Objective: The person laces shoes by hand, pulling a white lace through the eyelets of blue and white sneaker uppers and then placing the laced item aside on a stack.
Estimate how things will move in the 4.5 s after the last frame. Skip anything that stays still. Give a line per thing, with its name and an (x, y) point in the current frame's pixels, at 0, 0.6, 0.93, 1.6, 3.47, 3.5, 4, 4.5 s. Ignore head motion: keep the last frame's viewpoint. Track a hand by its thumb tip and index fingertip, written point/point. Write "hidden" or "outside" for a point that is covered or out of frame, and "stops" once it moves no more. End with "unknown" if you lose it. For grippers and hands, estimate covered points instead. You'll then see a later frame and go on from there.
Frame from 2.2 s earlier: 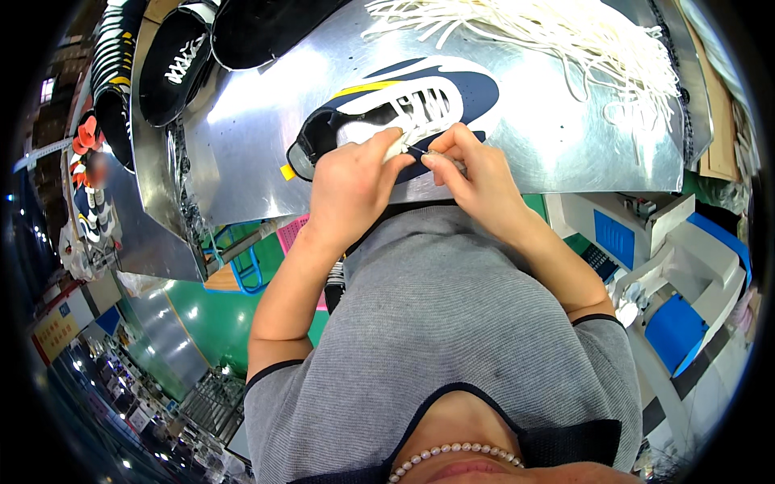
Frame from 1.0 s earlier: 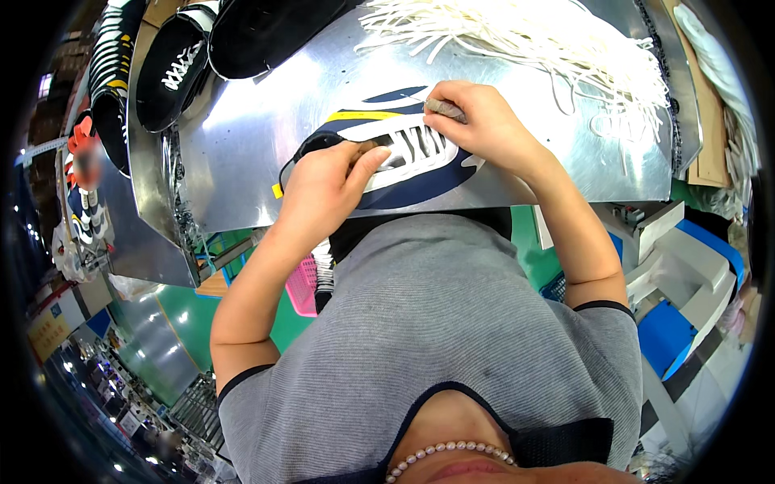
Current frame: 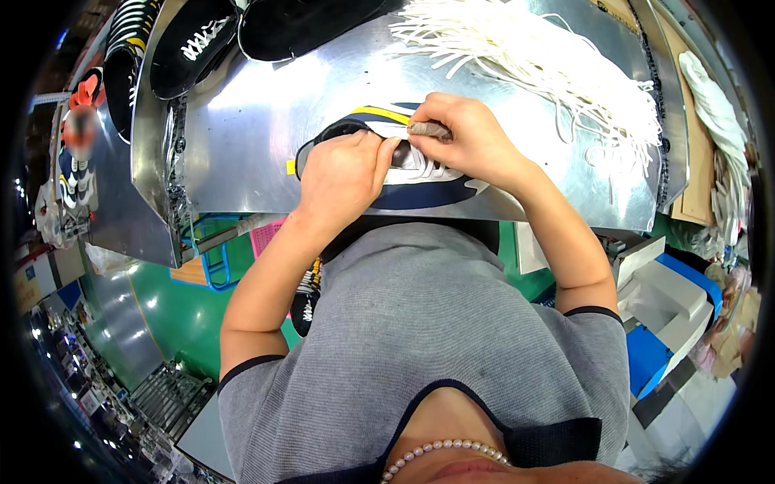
navy and white sneaker upper with white lace: (390, 160) (406, 152) (394, 156) (194, 52) (202, 39) stops
navy and white sneaker upper: hidden hidden hidden hidden (338, 132) (343, 130) (348, 117) (349, 121)
lacing hook tool with wrapped handle: (429, 129) (493, 97) (468, 96) (462, 122) (425, 116) (428, 115) (427, 127) (431, 139)
left hand: (395, 142)/(378, 151) (376, 159)/(377, 137) (338, 189)/(322, 165) (239, 8)/(232, 12) (355, 105)/(380, 121) (357, 107)/(383, 119) (372, 112)/(392, 113) (384, 122)/(391, 113)
right hand: (415, 138)/(418, 124) (477, 93)/(474, 94) (462, 81)/(453, 90) (444, 123)/(447, 116) (396, 115)/(392, 118) (399, 112)/(394, 116) (397, 131)/(414, 107) (404, 141)/(425, 119)

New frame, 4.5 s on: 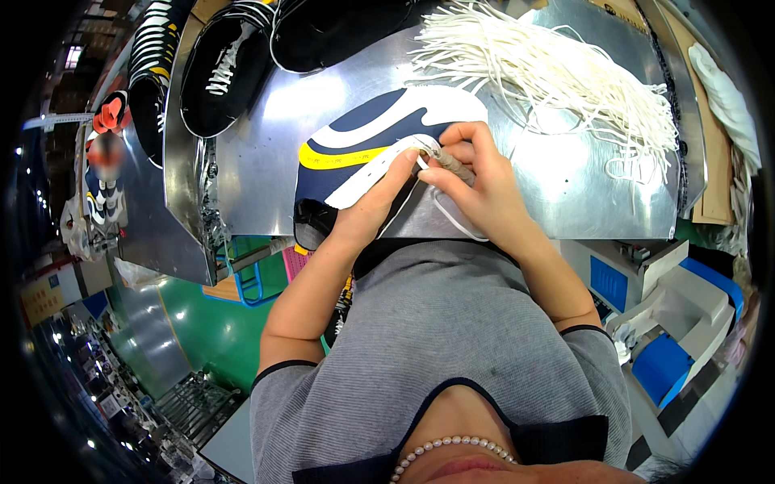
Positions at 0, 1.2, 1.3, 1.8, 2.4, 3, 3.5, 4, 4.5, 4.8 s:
navy and white sneaker upper: (375, 151) (375, 157) (365, 155) (363, 139) (273, 51) (388, 152) (387, 148) (396, 152) stops
white shoelace: (443, 212) (440, 222) (433, 222) (435, 180) (353, 139) (430, 156) (435, 165) (427, 156) (448, 177) (447, 208)
lacing hook tool with wrapped handle: (453, 166) (475, 127) (461, 123) (456, 147) (486, 230) (455, 144) (449, 136) (448, 171) (474, 195) (500, 127)
left hand: (408, 151)/(415, 141) (381, 173)/(374, 151) (375, 170)/(365, 146) (377, 176)/(370, 162) (254, 107)/(239, 98) (400, 172)/(395, 152) (418, 151)/(406, 152) (412, 163)/(404, 158) (398, 185)/(415, 170) (412, 190)/(415, 165)
right hand: (428, 169)/(447, 146) (441, 142)/(453, 110) (423, 140)/(437, 117) (425, 148)/(430, 142) (484, 243)/(487, 240) (432, 150)/(433, 138) (432, 138)/(438, 122) (441, 171)/(451, 168) (464, 191)/(474, 169) (461, 147)/(479, 121)

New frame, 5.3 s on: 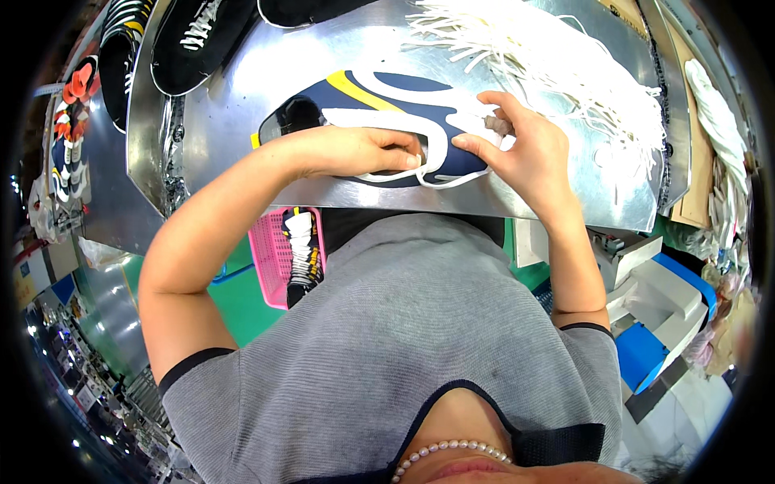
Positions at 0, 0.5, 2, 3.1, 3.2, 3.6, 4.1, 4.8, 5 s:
navy and white sneaker upper: (385, 127) (392, 141) (409, 105) (410, 119) (412, 117) (424, 119) (425, 119) (416, 127) (409, 129)
white shoelace: (436, 181) (440, 184) (498, 158) (454, 150) (454, 150) (462, 150) (462, 147) (463, 144) (339, 88)
lacing hook tool with wrapped handle: (498, 125) (504, 124) hidden (464, 113) (463, 113) (482, 124) hidden hidden hidden
left hand: (422, 160)/(416, 164) (402, 145)/(401, 149) (454, 236)/(453, 221) (439, 106)/(428, 107) (440, 104)/(429, 99) (442, 107)/(432, 93) (443, 117)/(438, 116) (432, 131)/(429, 131) (128, 154)/(150, 73)
right hand: (456, 145)/(484, 103) (461, 134)/(475, 111) (488, 106)/(508, 84) (445, 121)/(462, 87) (443, 121)/(463, 83) (469, 122)/(474, 115) (443, 120)/(449, 110) (452, 86)/(454, 81) (454, 80)/(459, 77)

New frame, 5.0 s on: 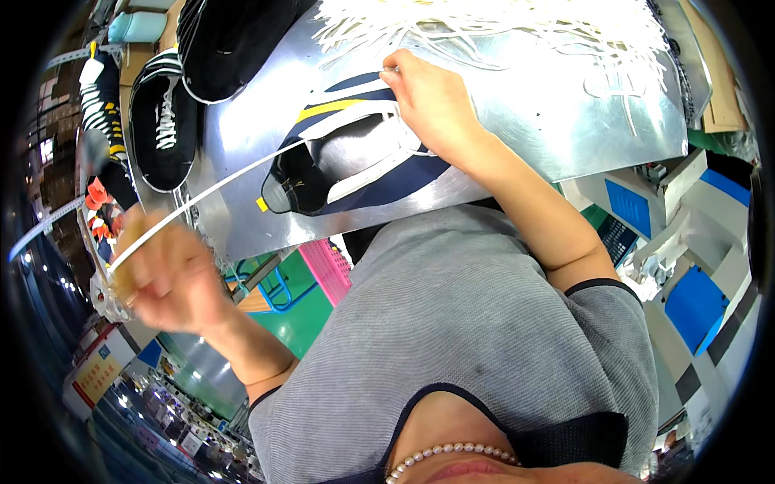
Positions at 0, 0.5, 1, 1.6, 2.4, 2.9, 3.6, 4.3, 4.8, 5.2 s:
navy and white sneaker upper: (361, 145) (355, 147) (360, 145) (350, 144) (359, 162) (365, 170) (369, 177) (371, 183) (370, 175) (373, 167)
white shoelace: (248, 169) (386, 134) (379, 134) (367, 136) (395, 168) (423, 202) (408, 185) (419, 195) (408, 198) (409, 183)
lacing hook tool with wrapped handle: hidden (421, 99) (419, 165) (401, 152) (423, 178) (408, 176) (418, 140) (428, 163) (401, 164) (393, 149)
left hand: (133, 300)/(120, 246) (377, 176)/(362, 161) (373, 166)/(359, 155) (384, 176)/(377, 163) (386, 201)/(379, 198) (386, 217)/(385, 213) (398, 217)/(390, 192) (388, 172)/(359, 145) (388, 179)/(361, 146) (390, 172)/(361, 134)
right hand: (382, 77)/(390, 69) (413, 100)/(408, 87) (412, 171)/(419, 161) (394, 163)/(402, 156) (415, 186)/(425, 173) (401, 185)/(410, 173) (392, 145)/(390, 136) (412, 195)/(388, 152) (403, 175)/(405, 155) (391, 161)/(397, 143)

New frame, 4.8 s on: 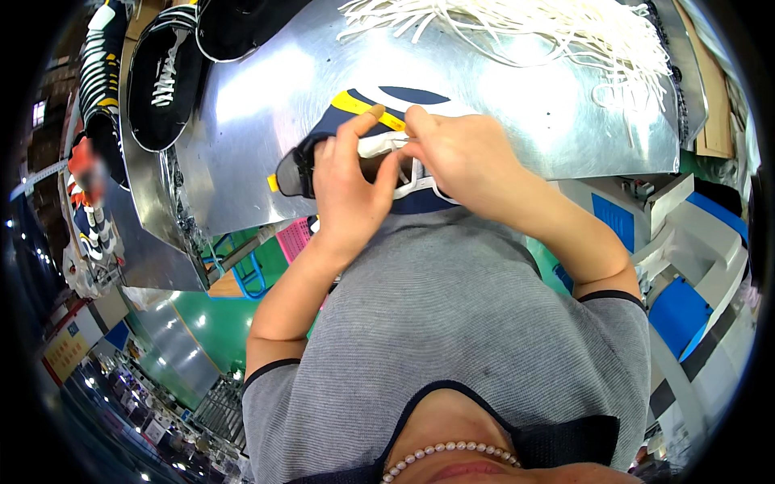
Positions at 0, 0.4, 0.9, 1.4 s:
navy and white sneaker upper: (381, 148) (386, 140) (392, 138) (396, 136)
white shoelace: (418, 175) (420, 160) (436, 162) (410, 156)
lacing hook tool with wrapped handle: (414, 140) (411, 123) (439, 123) hidden
left hand: (399, 154)/(377, 116) (400, 148)/(376, 106) (402, 141)/(375, 105) (392, 146)/(381, 100)
right hand: (414, 152)/(420, 132) (407, 135)/(414, 118) (430, 133)/(444, 123) (414, 136)/(420, 115)

